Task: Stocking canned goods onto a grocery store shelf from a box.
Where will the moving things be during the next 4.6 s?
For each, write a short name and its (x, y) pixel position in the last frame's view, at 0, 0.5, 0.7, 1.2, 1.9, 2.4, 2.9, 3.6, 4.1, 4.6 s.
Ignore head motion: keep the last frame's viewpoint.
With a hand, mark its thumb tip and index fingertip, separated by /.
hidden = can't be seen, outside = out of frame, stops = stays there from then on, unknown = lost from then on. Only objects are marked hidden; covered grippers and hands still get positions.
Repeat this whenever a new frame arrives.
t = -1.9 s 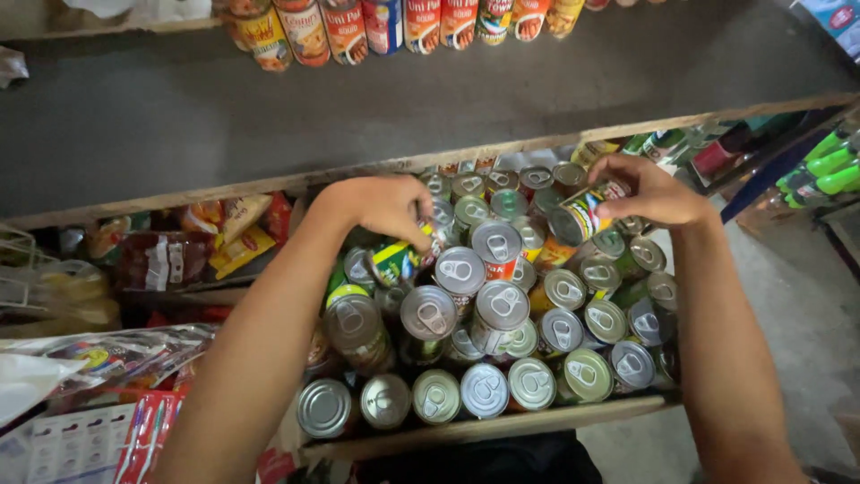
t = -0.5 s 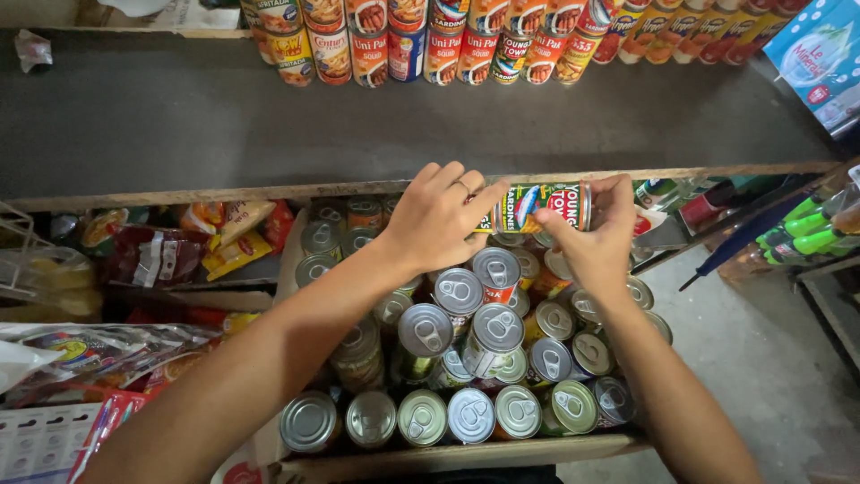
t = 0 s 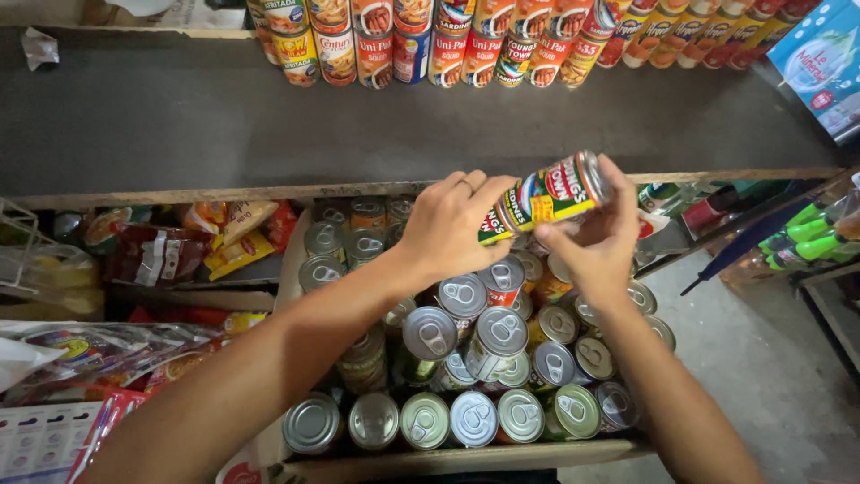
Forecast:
green Young's Town sardine can: (489, 223) (460, 228) (438, 231) (554, 117) (649, 51) (662, 57) (663, 25) (673, 5) (662, 14) (614, 35)
red, green and yellow Young's Town sardine can: (558, 191) (548, 163) (550, 159) (617, 98) (642, 59) (649, 45) (655, 17) (647, 16) (650, 12) hidden
left hand: (504, 241)/(516, 184) (506, 221)/(507, 167) (506, 224)/(507, 167) (515, 250)/(534, 170) (518, 256)/(532, 217) (516, 256)/(528, 217) (518, 255)/(529, 217) (512, 261)/(523, 222) (510, 262)/(523, 219) (522, 265)/(508, 235)
right hand: (540, 225)/(597, 161) (501, 224)/(557, 167) (506, 217)/(557, 163) (570, 157)/(627, 97) (594, 114)/(654, 62) (602, 101)/(638, 86) (611, 80)/(652, 52) (609, 75)/(629, 65) (605, 72)/(638, 51) (578, 92)/(601, 66)

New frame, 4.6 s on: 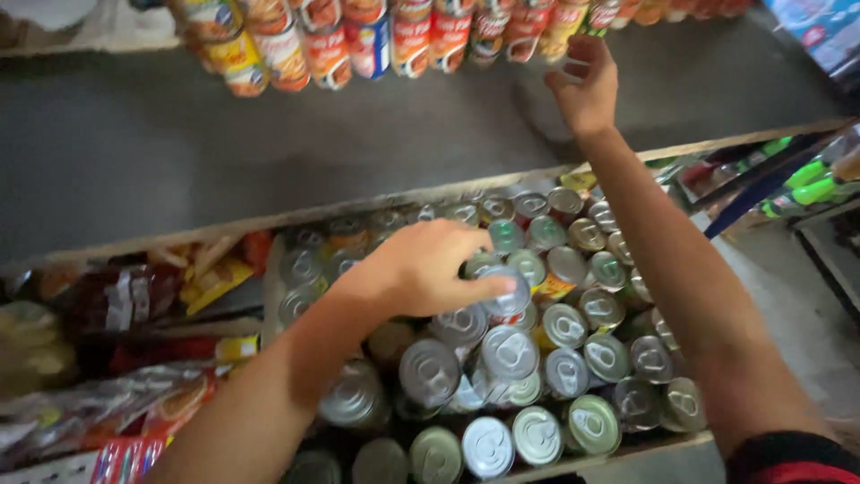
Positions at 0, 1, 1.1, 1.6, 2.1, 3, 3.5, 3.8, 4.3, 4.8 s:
red Young's Town can: (458, 329) (466, 309) (466, 313) (449, 278) (454, 243) (472, 258) (477, 246) (483, 245) (482, 242) (476, 232)
white Young's Town mackerel can: (505, 366) (507, 352) (507, 352) (504, 341) (499, 348) (577, 227) (575, 218) (584, 210) (575, 184) (556, 173)
left hand: (506, 289)/(488, 252) (465, 358)/(437, 294) (463, 351)/(447, 293) (450, 285)/(436, 251) (466, 212)/(479, 215) (512, 291)/(513, 241) (529, 291)/(510, 211) (540, 286)/(512, 201) (545, 280)/(506, 180) (528, 253)/(492, 172)
right hand: (550, 72)/(572, 40) (522, 403)/(467, 298) (520, 401)/(465, 298) (516, 383)/(479, 271) (515, 385)/(469, 306) (592, 268)/(618, 182) (582, 264)/(626, 174) (586, 257)/(634, 162) (556, 194)/(620, 145) (531, 171)/(600, 141)

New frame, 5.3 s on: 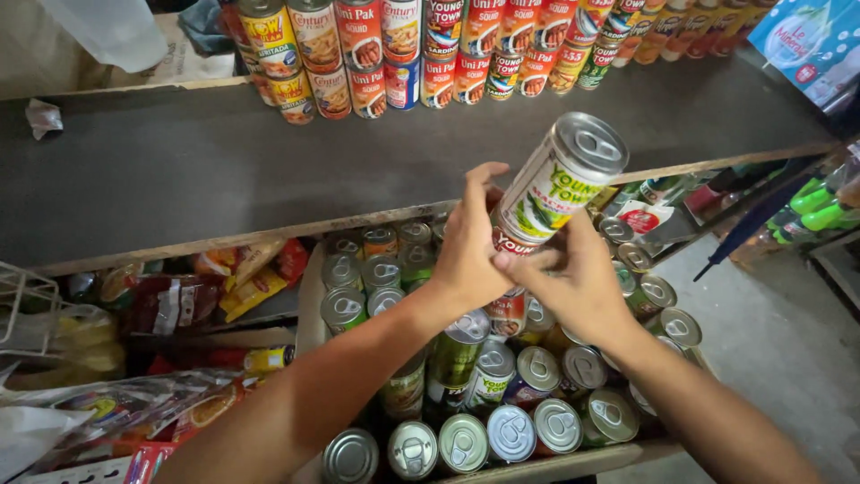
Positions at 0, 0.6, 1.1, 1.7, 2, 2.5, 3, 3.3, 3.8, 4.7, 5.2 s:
red Young's Town can: (513, 243) (596, 164) (630, 98) (617, 78) (618, 73) (618, 69) (616, 69) (616, 65) (627, 53) stops
white Young's Town mackerel can: (559, 181) (653, 94) (670, 42) (643, 39) (640, 36) (641, 29) (639, 28) (641, 22) outside stops
orange-red Uni Pak squid can: (507, 312) (507, 312) (515, 292) (506, 290) (507, 287) (511, 280) (510, 285) (506, 280) (513, 248) (483, 202) (516, 229)
olive-gold can: (458, 350) (458, 350) (458, 350) (458, 350) (458, 350) (458, 350) (458, 350) (458, 350) (458, 350) (479, 334) (564, 198)
left hand: (560, 254)/(500, 168) (543, 283)/(532, 193) (512, 319)/(527, 275) (501, 327)/(518, 271) (501, 323)/(516, 269) (507, 322)/(523, 269) (505, 322)/(515, 272) (502, 320)/(504, 269) (513, 285)/(510, 228) (493, 204)/(473, 157) (523, 266)/(516, 195)
right hand: (503, 265)/(527, 205) (594, 161)/(612, 133) (623, 88)/(656, 68) (616, 66)/(659, 37) (608, 79)/(650, 43) (606, 89)/(629, 73) (609, 90)/(634, 64) (600, 98)/(620, 76) (565, 175)/(569, 147) (485, 370)/(464, 307) (550, 229)/(566, 188)

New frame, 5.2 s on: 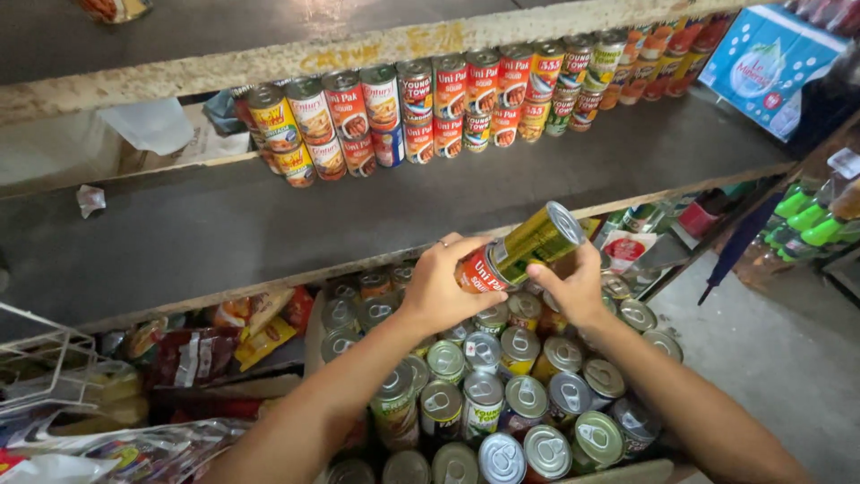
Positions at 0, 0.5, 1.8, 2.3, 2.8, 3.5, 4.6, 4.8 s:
orange-red Uni Pak squid can: (484, 270) (484, 276) (480, 275) (556, 208) (621, 154) (624, 133) stops
olive-gold can: (537, 238) (531, 236) (505, 237) (589, 157) (651, 101) (647, 80) (661, 82) (661, 83)
left hand: (503, 302)/(492, 239) (511, 303)/(490, 245) (502, 290)/(472, 250) (508, 283)/(479, 221) (499, 283)/(477, 225) (497, 278)/(477, 225) stops
right hand: (529, 266)/(541, 228) (507, 277)/(532, 227) (482, 284)/(499, 241) (558, 196)/(614, 150) (616, 130)/(668, 101) (611, 124)/(648, 105) (621, 115)/(669, 91) (622, 116)/(666, 94)

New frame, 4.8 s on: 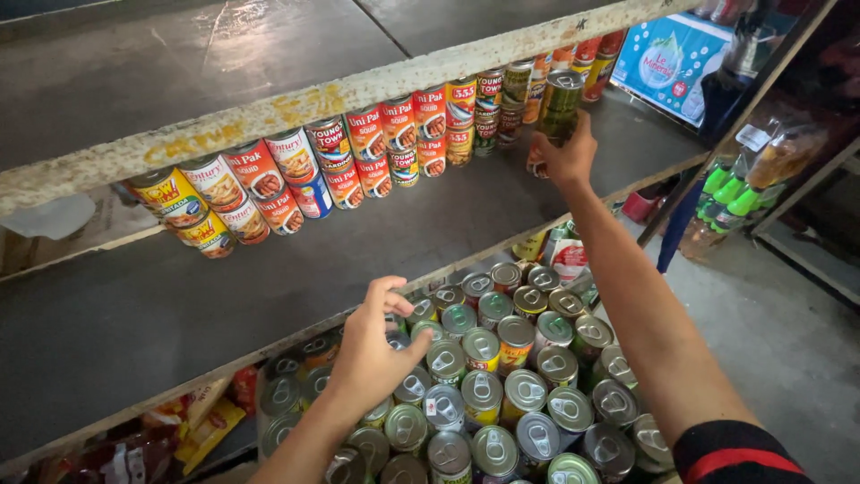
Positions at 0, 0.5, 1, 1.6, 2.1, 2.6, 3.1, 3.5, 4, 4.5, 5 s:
orange-red Uni Pak squid can: (543, 156) (540, 145) (533, 134) (534, 128) (536, 122) (535, 116) (538, 128) stops
olive-gold can: (560, 106) (556, 95) (547, 88) (546, 84) (544, 83) (542, 80) (547, 90) stops
light green Fresca sardine can: outside outside outside outside outside outside outside outside (394, 438) (404, 357) (444, 301)
yellow and red 555 can: hidden hidden hidden hidden hidden hidden hidden hidden outside outside (405, 385)
left hand: (431, 334)/(403, 280) (427, 328)/(399, 279) (432, 332)/(407, 281) (430, 331)/(409, 282) (425, 337)/(405, 289) (424, 336)/(404, 289) (419, 342)/(403, 306) (393, 304)/(377, 286) outside/(260, 437) outside (447, 399)/(401, 357)
right hand: (537, 135)/(572, 108) (534, 120)/(572, 98) (530, 120)/(566, 88) (530, 127)/(560, 95) (535, 127)/(550, 102) (528, 123)/(560, 86) (514, 149)/(541, 118) (406, 401)/(369, 339) outside/(370, 424) (404, 392)/(399, 353) (447, 341)/(442, 272)

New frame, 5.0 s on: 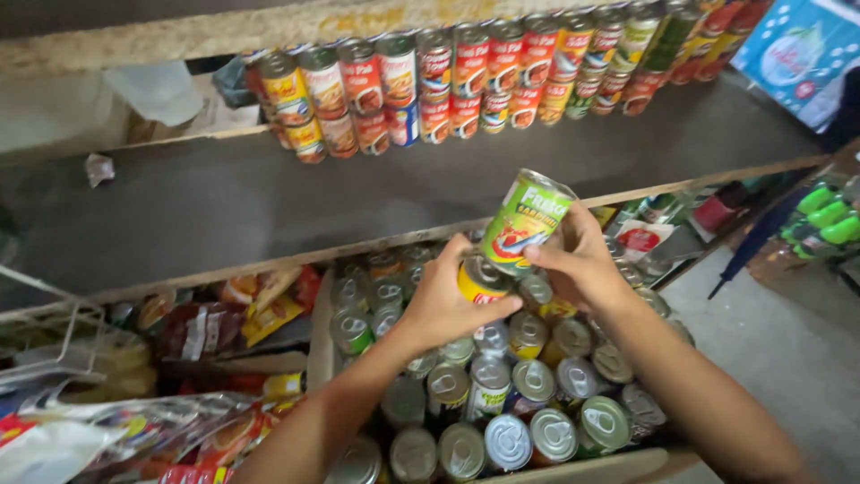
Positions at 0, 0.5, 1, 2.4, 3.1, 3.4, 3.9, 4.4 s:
light green Fresca sardine can: (527, 222) (528, 225) (516, 245) (567, 194) (735, 100) (734, 86) (726, 45) (699, 52)
yellow and red 555 can: (482, 280) (507, 268) (495, 297) (546, 246) (696, 146) (700, 130) (698, 85) (683, 78)
left hand: (516, 302)/(480, 258) (540, 281)/(522, 236) (520, 300)/(511, 266) (535, 300)/(511, 251) (528, 329)/(525, 277) (527, 325)/(525, 275) (524, 327)/(523, 284) (512, 326)/(518, 313)
right hand: (531, 247)/(535, 190) (522, 262)/(531, 196) (519, 278)/(514, 217) (537, 269)/(556, 205) (668, 145)/(732, 114) (679, 125)/(741, 101) (679, 90)/(714, 65) (665, 83)/(693, 59)

